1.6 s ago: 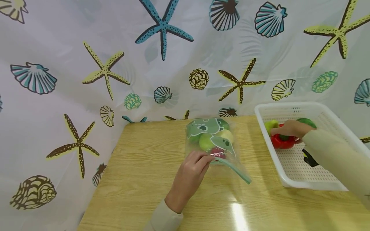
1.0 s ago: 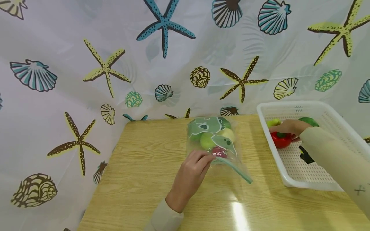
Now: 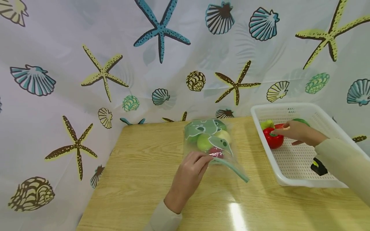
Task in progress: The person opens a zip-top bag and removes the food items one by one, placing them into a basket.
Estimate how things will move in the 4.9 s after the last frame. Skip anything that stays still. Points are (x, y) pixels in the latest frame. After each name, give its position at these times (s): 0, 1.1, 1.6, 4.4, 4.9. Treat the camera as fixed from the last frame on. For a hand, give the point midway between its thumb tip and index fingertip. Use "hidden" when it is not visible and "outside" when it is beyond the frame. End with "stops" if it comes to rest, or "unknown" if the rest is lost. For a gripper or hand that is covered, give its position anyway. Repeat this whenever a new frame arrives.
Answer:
right hand: (275, 130) (283, 153) (261, 177) unknown

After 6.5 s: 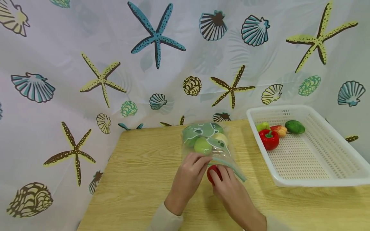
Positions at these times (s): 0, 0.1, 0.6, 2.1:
round dark red fruit: (216, 175) (216, 178) (220, 197) (294, 154)
right hand: (214, 173) (214, 179) (214, 197) (288, 154)

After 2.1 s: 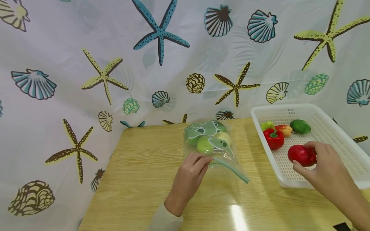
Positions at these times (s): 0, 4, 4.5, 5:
round dark red fruit: (301, 155) (293, 140) stops
right hand: (294, 154) (289, 136) (285, 141) (273, 156)

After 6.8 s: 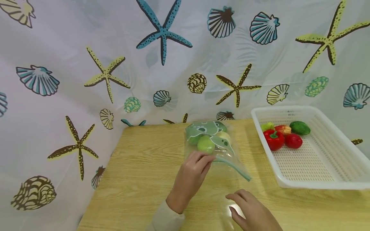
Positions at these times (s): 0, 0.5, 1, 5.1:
right hand: (225, 196) (216, 180) (212, 165) (214, 151)

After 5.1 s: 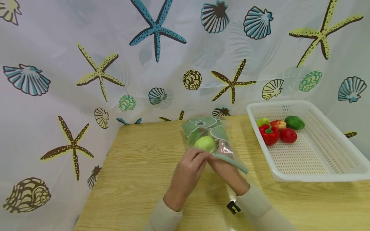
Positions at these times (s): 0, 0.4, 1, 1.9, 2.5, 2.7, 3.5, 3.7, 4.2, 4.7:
green pear: (206, 145) (208, 150) (211, 165) (210, 184) (219, 196) (225, 204) (271, 201) (290, 186) (322, 147) (318, 141)
right hand: (210, 148) (209, 150) (208, 160) (209, 182) (215, 193) (222, 200) (270, 198) (288, 184) (316, 145) (312, 137)

